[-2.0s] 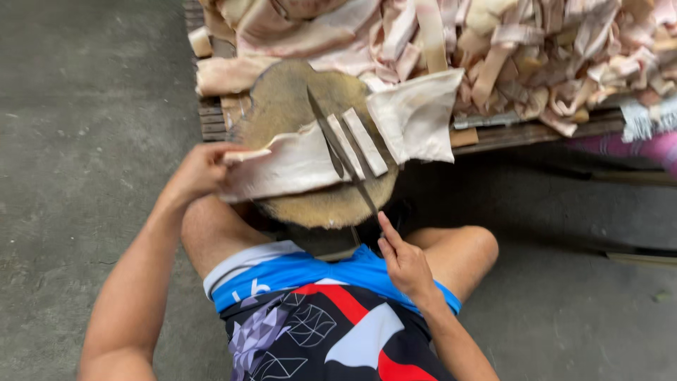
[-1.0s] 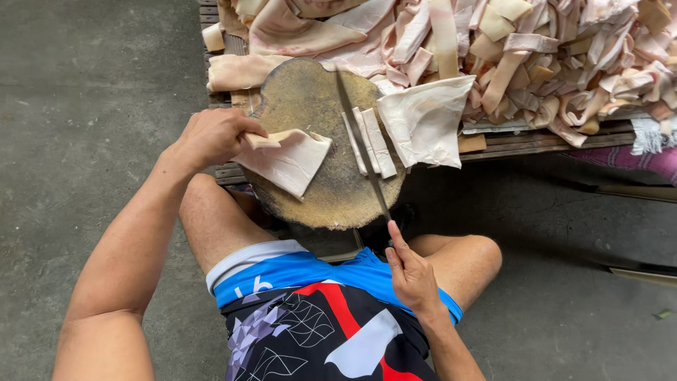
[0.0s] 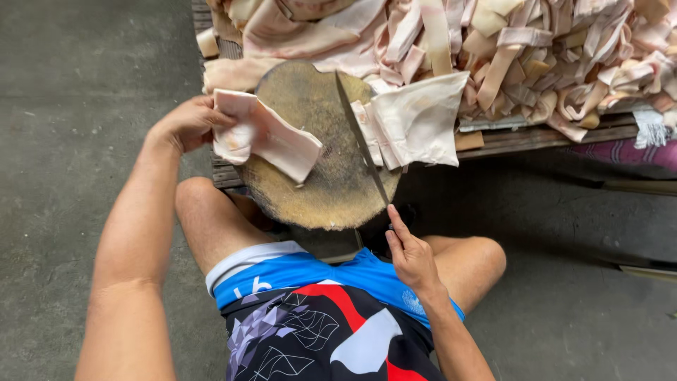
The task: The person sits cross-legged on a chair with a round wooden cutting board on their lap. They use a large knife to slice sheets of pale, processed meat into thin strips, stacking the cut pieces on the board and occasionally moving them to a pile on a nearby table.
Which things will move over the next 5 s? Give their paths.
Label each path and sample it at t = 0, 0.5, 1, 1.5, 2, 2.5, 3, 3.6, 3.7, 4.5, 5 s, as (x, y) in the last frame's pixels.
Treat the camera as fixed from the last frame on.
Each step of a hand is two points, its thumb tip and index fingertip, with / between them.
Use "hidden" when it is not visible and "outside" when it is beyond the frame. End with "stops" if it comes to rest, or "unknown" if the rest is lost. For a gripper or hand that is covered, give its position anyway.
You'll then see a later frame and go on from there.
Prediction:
large knife with wooden handle: (368, 157) (371, 155) (359, 162) (367, 119) (369, 153) (341, 153) (350, 163) (323, 164) (329, 167) (328, 175) (333, 175)
long pale sheet of meat: (270, 135) (293, 159) (299, 155) (296, 160) (286, 161) (300, 162) (300, 165) (294, 165) (291, 165) (280, 185) (285, 175)
left hand: (235, 126)/(245, 111) (256, 177)/(263, 162) (254, 161)/(261, 143) (252, 167)/(255, 150) (251, 164)/(253, 146) (269, 165)/(264, 150) (266, 165)/(263, 152) (268, 163)/(265, 152) (267, 165)/(265, 154) (263, 194)/(250, 177) (263, 187)/(264, 180)
right hand: (389, 234)/(393, 205) (391, 241)/(394, 211) (381, 248)/(385, 218) (395, 249)/(403, 216) (389, 234)/(393, 205) (371, 238)/(374, 206) (374, 233)/(374, 207) (354, 236)/(352, 207) (363, 233)/(361, 205) (356, 253)/(358, 221) (366, 246)/(367, 214)

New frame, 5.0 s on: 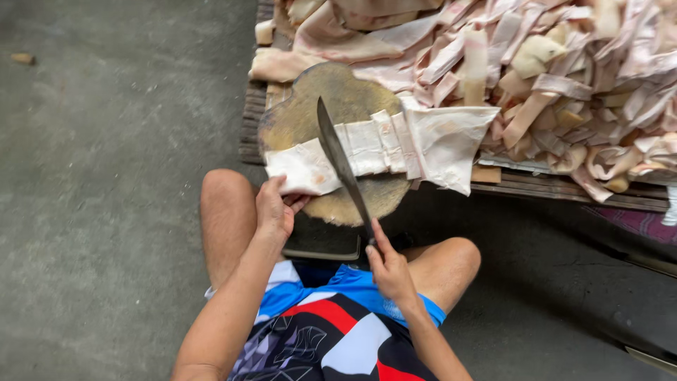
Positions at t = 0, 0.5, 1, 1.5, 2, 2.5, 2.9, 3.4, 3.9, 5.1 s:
large knife with wooden handle: (348, 178) (333, 176) (351, 158) (371, 137) (340, 169) (333, 166) (435, 156) (474, 163) (416, 167) (411, 164)
long pale sheet of meat: (303, 169) (313, 168) (317, 166) (325, 163) (316, 168) (326, 158) hidden hidden hidden hidden
wide pale sheet of meat: (450, 144) (450, 144) (450, 144) (450, 144) (450, 144) (450, 144) (450, 144) (450, 144) (450, 144) (472, 142)
bunch of pale meat strips: (381, 146) (381, 146) (381, 146) (381, 146) (381, 146) (381, 146) (381, 132) (368, 133) (373, 137) hidden
left hand: (279, 178)/(280, 172) (291, 176)/(292, 174) (294, 175)/(296, 175) (311, 169)/(311, 172) (309, 173)/(309, 175) (281, 169)/(285, 170) (340, 155)/(345, 142) (364, 172)/(388, 144) (319, 158)/(382, 160) (444, 134)/(455, 108)
right hand: (368, 251)/(374, 220) (351, 246)/(354, 214) (359, 246)/(360, 220) (387, 247)/(399, 211) (357, 241)/(363, 212) (347, 242)/(352, 215) (425, 239)/(441, 210) (443, 234)/(451, 217) (411, 224)/(418, 206) (410, 212)/(411, 196)

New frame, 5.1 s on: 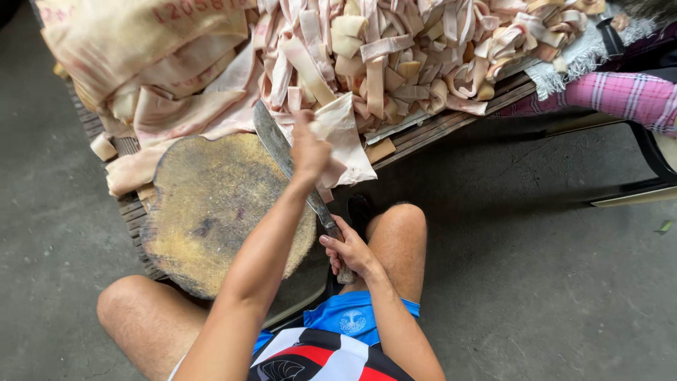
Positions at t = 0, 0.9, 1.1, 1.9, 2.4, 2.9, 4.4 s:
large knife with wooden handle: (305, 188) (249, 224) (233, 194) (250, 212) (251, 227) (260, 230) (313, 206)
wide pale sheet of meat: (343, 143) (249, 215) (245, 216) (243, 215) (240, 213) (242, 216) (259, 203)
left hand: (319, 144)/(314, 117) (204, 233)/(208, 230) (204, 230)/(208, 227) (197, 233)/(199, 227) (190, 239)/(191, 232) (194, 239)/(197, 234) (210, 222)/(214, 217)
right hand: (322, 239)/(322, 216) (292, 288)/(284, 256) (304, 293)/(298, 252) (287, 264)/(277, 235) (296, 252)/(293, 229) (302, 234)/(314, 232) (331, 247)/(333, 222)

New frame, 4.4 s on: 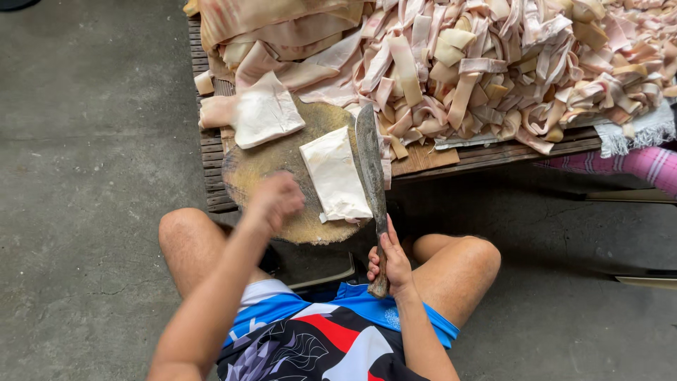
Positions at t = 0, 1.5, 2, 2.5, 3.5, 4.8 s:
large knife with wooden handle: (376, 196) (398, 132) (362, 150) (327, 187) (342, 185) (321, 193)
wide pale sheet of meat: (335, 176) (292, 181) (286, 187) (293, 182) (302, 187) (296, 180)
left hand: (292, 177)/(291, 176) (252, 188)/(255, 183) (256, 189)/(260, 191) (262, 188)/(265, 187) (294, 165)/(303, 151) (252, 180)/(253, 173)
right hand: (383, 236)/(387, 216) (379, 265)/(396, 244) (384, 252)/(392, 217) (353, 254)/(354, 226) (365, 257)/(369, 227) (343, 253)/(346, 222)

